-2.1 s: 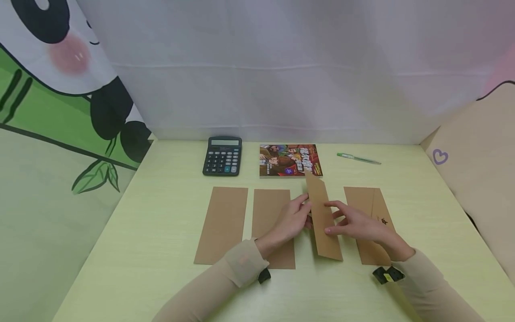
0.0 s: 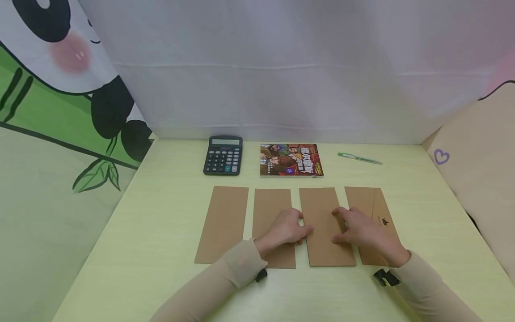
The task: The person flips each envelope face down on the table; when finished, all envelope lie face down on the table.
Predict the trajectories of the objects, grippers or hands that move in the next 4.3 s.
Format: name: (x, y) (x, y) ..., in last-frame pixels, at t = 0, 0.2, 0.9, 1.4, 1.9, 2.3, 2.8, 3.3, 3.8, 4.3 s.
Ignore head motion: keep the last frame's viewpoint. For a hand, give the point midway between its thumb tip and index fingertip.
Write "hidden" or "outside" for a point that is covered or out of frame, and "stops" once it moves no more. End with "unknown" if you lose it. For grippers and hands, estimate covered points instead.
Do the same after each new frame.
left hand: (301, 226) (302, 226) (302, 221) (319, 220) (333, 221) (347, 226) (350, 236) (343, 230) stops
right hand: (323, 225) (324, 226) (325, 224) (339, 219) (359, 216) (371, 216) (378, 219) stops

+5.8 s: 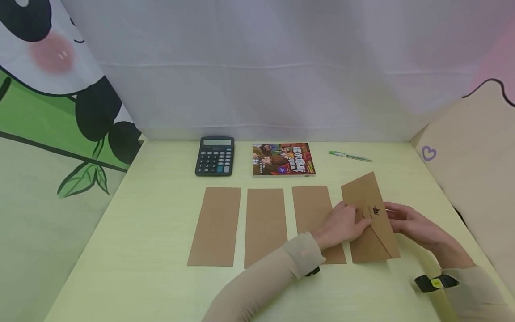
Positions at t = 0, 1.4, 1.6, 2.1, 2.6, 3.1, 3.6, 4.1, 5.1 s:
left hand: (356, 220) (365, 203) (364, 203) (355, 209) (347, 214) (338, 226) (335, 228) (337, 226) (340, 225)
right hand: (369, 214) (360, 216) (359, 215) (360, 217) (361, 217) (361, 220) stops

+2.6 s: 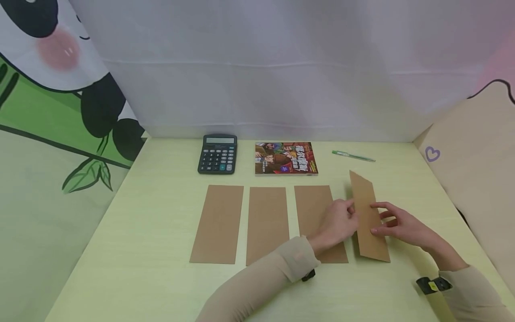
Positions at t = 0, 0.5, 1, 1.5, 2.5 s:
left hand: (350, 214) (340, 225) (337, 227) (339, 226) (342, 224)

